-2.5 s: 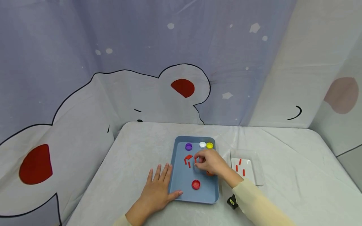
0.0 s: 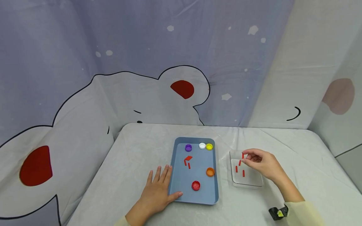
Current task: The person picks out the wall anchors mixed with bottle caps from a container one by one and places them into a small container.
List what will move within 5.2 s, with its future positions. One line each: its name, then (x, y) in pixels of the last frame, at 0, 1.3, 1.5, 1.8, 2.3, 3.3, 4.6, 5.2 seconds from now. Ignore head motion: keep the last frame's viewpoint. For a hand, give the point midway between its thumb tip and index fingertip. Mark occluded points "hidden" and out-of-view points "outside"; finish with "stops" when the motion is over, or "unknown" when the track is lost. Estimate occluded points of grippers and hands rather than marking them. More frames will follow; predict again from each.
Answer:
red wall anchor: (243, 156) (247, 167) stops
right hand: (239, 157) (245, 154) (243, 154) (234, 154) (221, 155) (200, 158) (187, 164) (187, 167)

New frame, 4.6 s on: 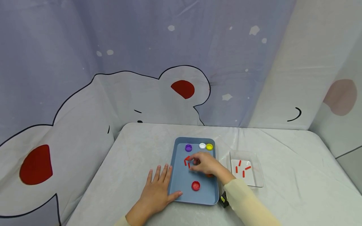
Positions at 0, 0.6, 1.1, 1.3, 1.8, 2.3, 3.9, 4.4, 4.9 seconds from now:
red wall anchor: (189, 166) (189, 166) (189, 165) (190, 165) (194, 163) (205, 163) (242, 166) (247, 165) (252, 167)
right hand: (187, 165) (187, 167) (187, 167) (188, 167) (191, 166) (203, 165) (238, 167) (245, 168) (249, 167)

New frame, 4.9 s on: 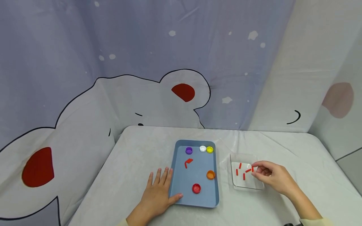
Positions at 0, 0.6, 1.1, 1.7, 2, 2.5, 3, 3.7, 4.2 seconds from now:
red wall anchor: (252, 169) (249, 181) stops
right hand: (249, 170) (252, 169) (243, 166) (228, 164) (222, 163) (211, 163) (203, 163) (191, 161) (189, 161)

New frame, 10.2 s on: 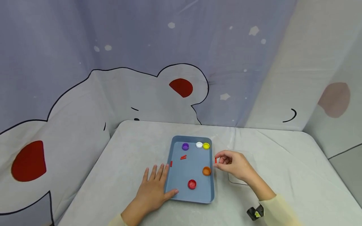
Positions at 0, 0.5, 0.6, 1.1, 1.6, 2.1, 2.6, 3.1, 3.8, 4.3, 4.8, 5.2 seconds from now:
red wall anchor: (215, 161) (228, 162) (230, 162) (238, 165) (241, 166) (231, 175) stops
right hand: (213, 162) (224, 162) (226, 162) (234, 165) (237, 166) (237, 165) (227, 163) (212, 161) (196, 159) (182, 161) (172, 165) (171, 165)

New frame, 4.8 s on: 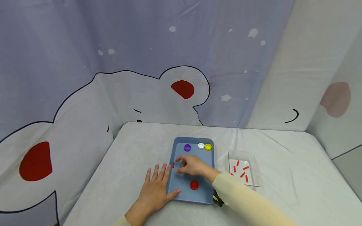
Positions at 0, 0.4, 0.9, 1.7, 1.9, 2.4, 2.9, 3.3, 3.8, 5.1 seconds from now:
red wall anchor: (173, 164) (173, 164) (173, 164) (174, 163) (174, 163) (182, 158) (202, 154) (216, 153) (229, 155) (244, 160)
right hand: (175, 166) (173, 165) (172, 164) (172, 164) (173, 164) (180, 160) (201, 156) (215, 155) (228, 157) (242, 161)

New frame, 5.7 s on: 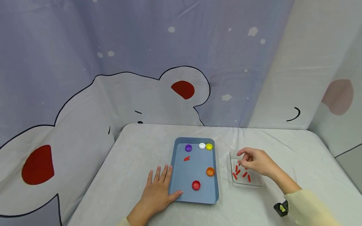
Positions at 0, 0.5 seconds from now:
right hand: (237, 159) (219, 157)

